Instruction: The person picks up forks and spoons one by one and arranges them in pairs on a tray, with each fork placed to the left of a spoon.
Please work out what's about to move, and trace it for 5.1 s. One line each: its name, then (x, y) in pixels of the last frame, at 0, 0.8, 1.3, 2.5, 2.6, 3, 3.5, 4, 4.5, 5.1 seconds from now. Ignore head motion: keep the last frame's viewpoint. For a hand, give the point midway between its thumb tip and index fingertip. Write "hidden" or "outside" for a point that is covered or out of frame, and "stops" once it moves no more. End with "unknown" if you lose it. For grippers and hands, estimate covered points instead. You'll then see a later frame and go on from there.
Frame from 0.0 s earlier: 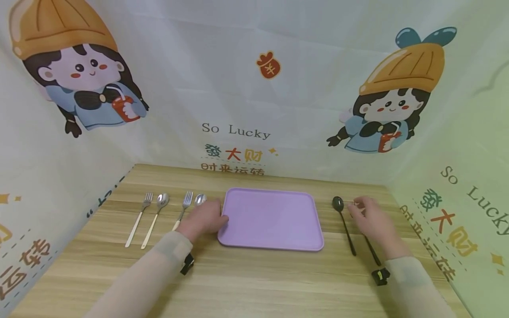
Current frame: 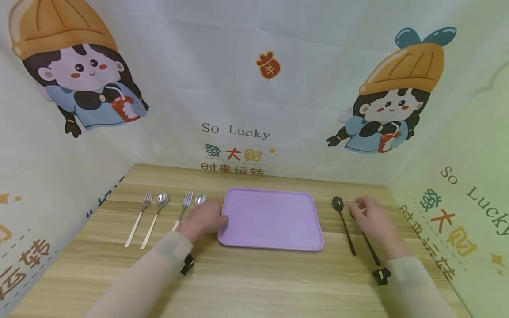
black spoon: (344, 223) (344, 223) (345, 224) (345, 224) (344, 224) (345, 224) (343, 225) (337, 222) (321, 220) (315, 220)
right hand: (339, 199) (336, 220) (334, 225) (336, 226) (335, 226) (334, 226) (333, 227) (329, 225) (313, 223) (307, 221)

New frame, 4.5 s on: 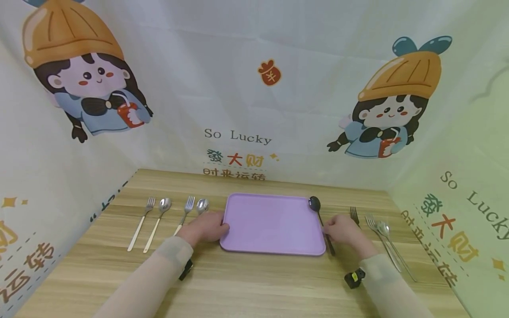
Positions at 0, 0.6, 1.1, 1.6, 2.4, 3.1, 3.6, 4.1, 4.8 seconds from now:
right hand: (314, 227) (308, 225) (306, 223) (309, 223) (343, 223) (354, 233) (351, 234) (348, 234) (345, 235)

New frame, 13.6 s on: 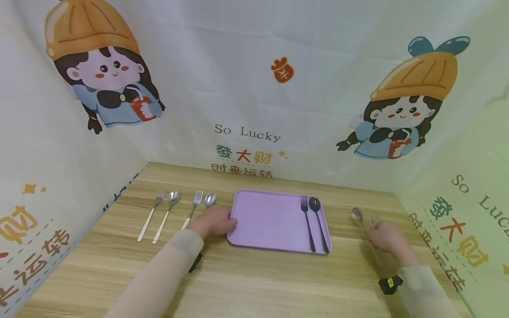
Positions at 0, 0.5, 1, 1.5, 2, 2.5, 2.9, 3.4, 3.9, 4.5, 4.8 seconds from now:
all-silver spoon: (367, 236) (349, 232) (322, 224) (309, 224) (301, 221) (297, 224) stops
right hand: (355, 232) (339, 228) (317, 220) (300, 220) (292, 218) (292, 221) (294, 218) (312, 215) (330, 216) (350, 221) (357, 227)

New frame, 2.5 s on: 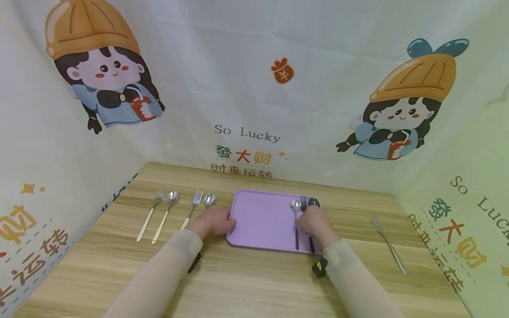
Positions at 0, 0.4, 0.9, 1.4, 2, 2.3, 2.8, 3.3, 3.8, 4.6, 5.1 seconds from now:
all-silver fork: (389, 245) (389, 245) (389, 245) (389, 245) (389, 245) (389, 245) (389, 245) (389, 245) (388, 245) (383, 244) (371, 238)
right hand: (291, 221) (293, 219) (311, 216) (329, 217) (349, 221) (357, 227) (366, 233) (371, 237) (370, 238) (363, 235) (354, 231)

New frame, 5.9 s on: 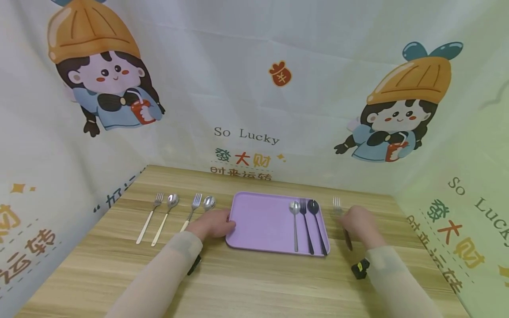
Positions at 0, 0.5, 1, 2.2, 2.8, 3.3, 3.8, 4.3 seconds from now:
all-silver fork: (344, 224) (320, 217) (302, 218) (286, 224) stops
left hand: (230, 218) (229, 218) (229, 219) (229, 218) (229, 217) (230, 217) (226, 217) (206, 205)
right hand: (330, 220) (309, 211) (289, 212) (280, 213) (309, 211) (316, 220) (313, 223) (313, 223)

